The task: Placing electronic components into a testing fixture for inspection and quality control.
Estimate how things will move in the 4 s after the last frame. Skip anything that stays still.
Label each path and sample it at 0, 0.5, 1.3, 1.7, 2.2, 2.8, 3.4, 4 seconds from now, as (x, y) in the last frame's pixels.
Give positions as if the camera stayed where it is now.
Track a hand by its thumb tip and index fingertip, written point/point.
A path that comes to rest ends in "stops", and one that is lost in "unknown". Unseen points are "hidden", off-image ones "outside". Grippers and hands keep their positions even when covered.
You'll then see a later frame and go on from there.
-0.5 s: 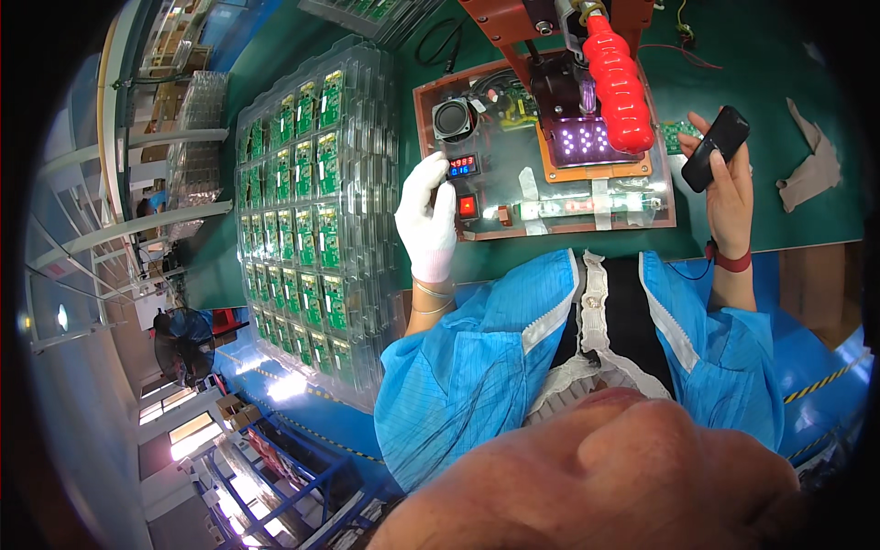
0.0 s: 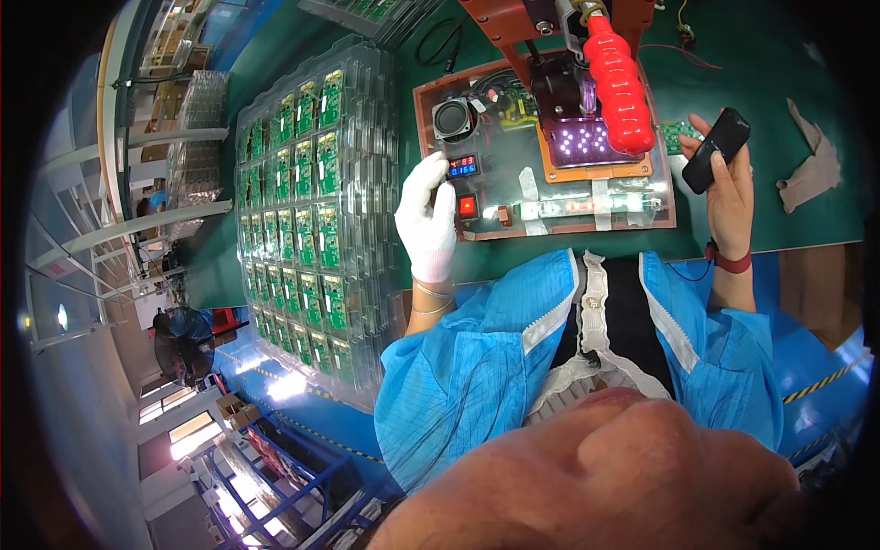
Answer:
black remote control: (716, 150) (718, 150) (679, 231) (628, 244) (608, 244) (641, 243) stops
right hand: (715, 151)/(712, 111) (717, 152)/(716, 111) (669, 249)/(657, 198) (635, 243)/(616, 212) (632, 249)/(612, 215) (638, 239)/(632, 213) stops

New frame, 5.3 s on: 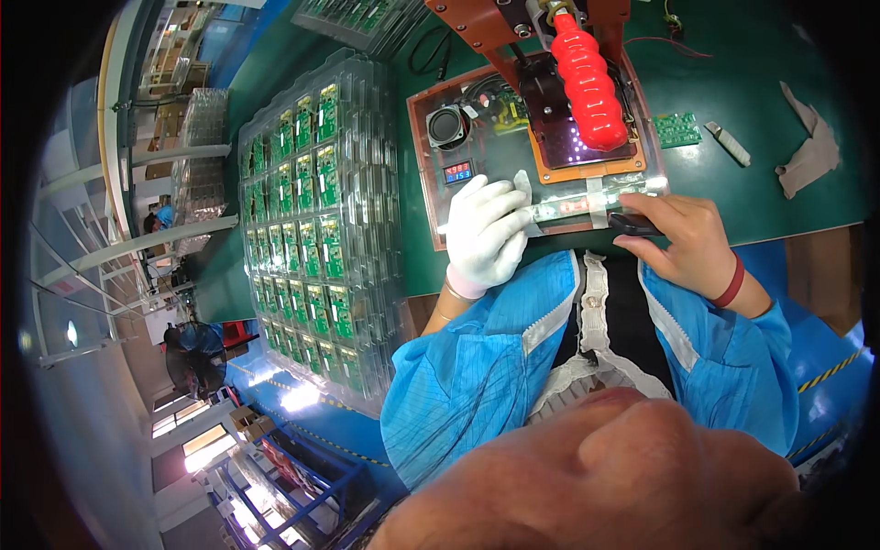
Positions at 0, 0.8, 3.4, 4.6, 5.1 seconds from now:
black remote control: (634, 224) (638, 220) (644, 217) (699, 176) (714, 174)
left hand: (529, 230)/(533, 214) (526, 231)/(532, 215) (531, 228)/(533, 213) (540, 222)/(534, 213) (510, 224)/(517, 213)
right hand: (632, 238)/(628, 200) (632, 238)/(628, 196) (634, 234)/(630, 193) (714, 153)/(671, 142) (734, 148)/(694, 149)

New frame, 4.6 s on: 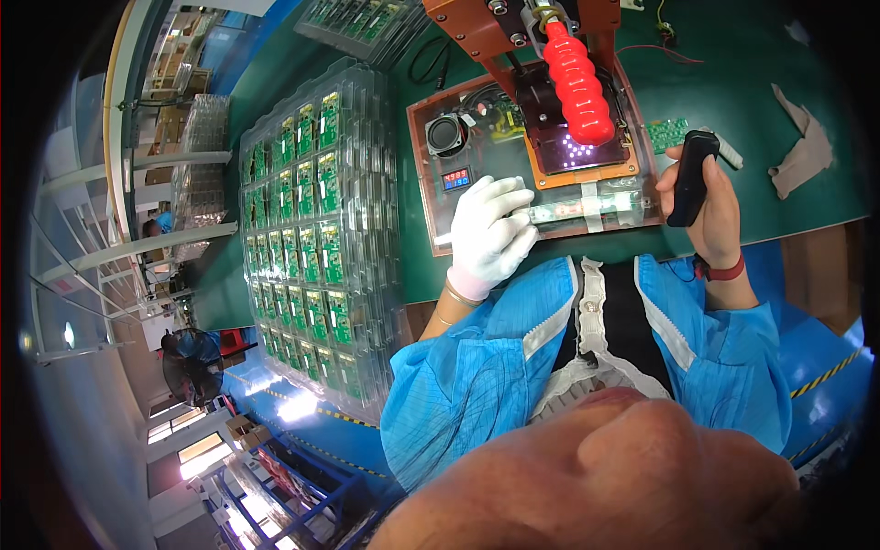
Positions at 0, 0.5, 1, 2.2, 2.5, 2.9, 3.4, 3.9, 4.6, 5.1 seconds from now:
black remote control: (692, 179) (706, 177) (705, 177) (692, 166) (694, 169) (697, 173) (699, 166) (677, 195) (678, 202) (721, 176)
left hand: (537, 228)/(530, 219) (507, 230)/(514, 218) stops
right hand: (705, 155)/(664, 146) (725, 150)/(686, 153) (724, 149)/(686, 151) (697, 157)/(676, 121) unknown

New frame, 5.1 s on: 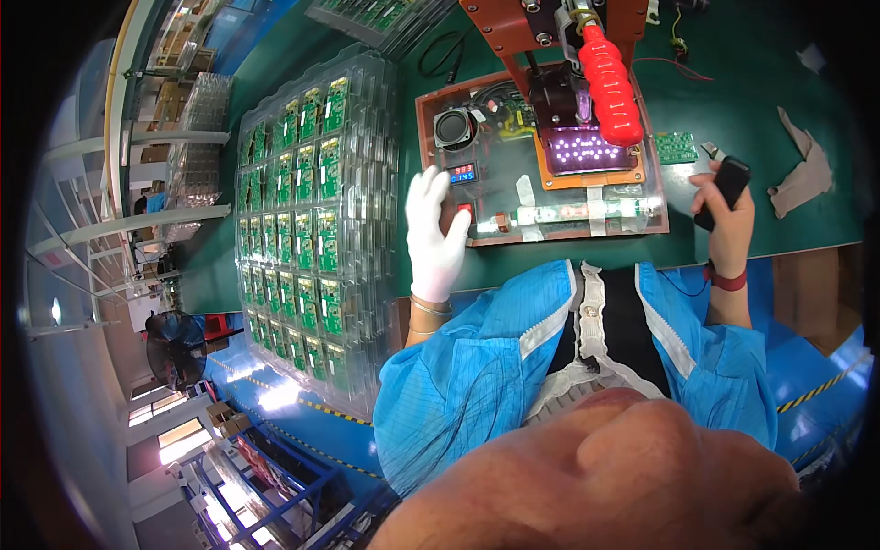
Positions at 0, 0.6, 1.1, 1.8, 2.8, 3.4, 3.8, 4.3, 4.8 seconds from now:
black remote control: (722, 191) (664, 164) outside hidden hidden hidden hidden hidden hidden
red ribbed clamp lever: (610, 88) (594, 74) outside outside outside outside outside hidden hidden
green LED circuit board: (586, 148) (586, 148) (586, 148) (596, 155) (247, 184) hidden hidden hidden hidden
green LED circuit board: hidden hidden hidden hidden hidden (255, 181) (232, 151) (530, 162) (593, 159)
left hand: (455, 214)/(451, 186) (451, 219)/(438, 186) (565, 209)/(554, 161) (580, 179)/(581, 158) (251, 190)/(252, 181) (269, 184)/(267, 181) (250, 166)/(242, 156) (504, 188)/(517, 163) (571, 196)/(578, 151)
right hand: (694, 190)/(699, 163) (644, 115)/(674, 45) unknown

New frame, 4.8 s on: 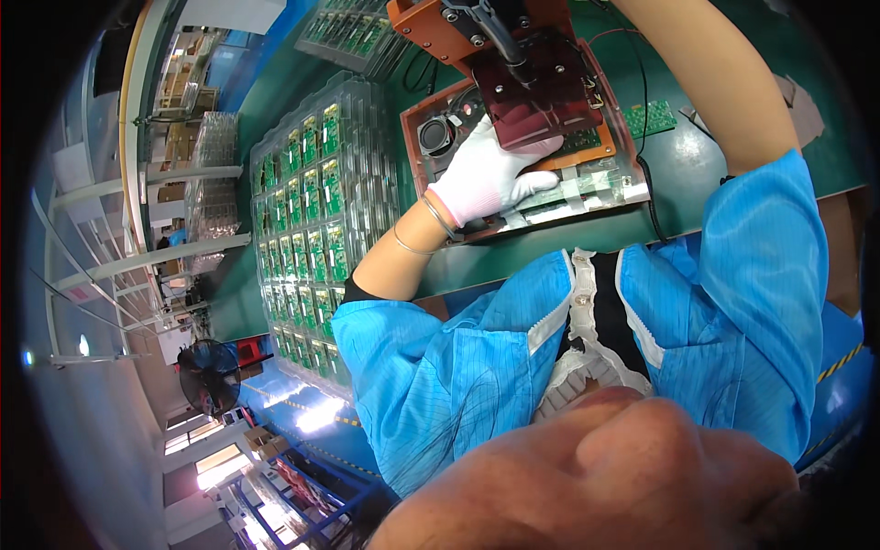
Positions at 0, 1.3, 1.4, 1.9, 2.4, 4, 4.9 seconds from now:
black remote control: hidden (682, 123) (701, 105) (659, 163) (669, 153) (663, 140) (693, 117)
left hand: (553, 180)/(552, 137) (447, 201)/(435, 164) (447, 200)/(437, 163) (441, 194)/(434, 162) stops
right hand: outside (601, 137)/(572, 90) (636, 129)/(622, 70) (643, 189)/(632, 145) (643, 173)/(639, 141) (657, 132)/(643, 122) (686, 113)/(674, 85)

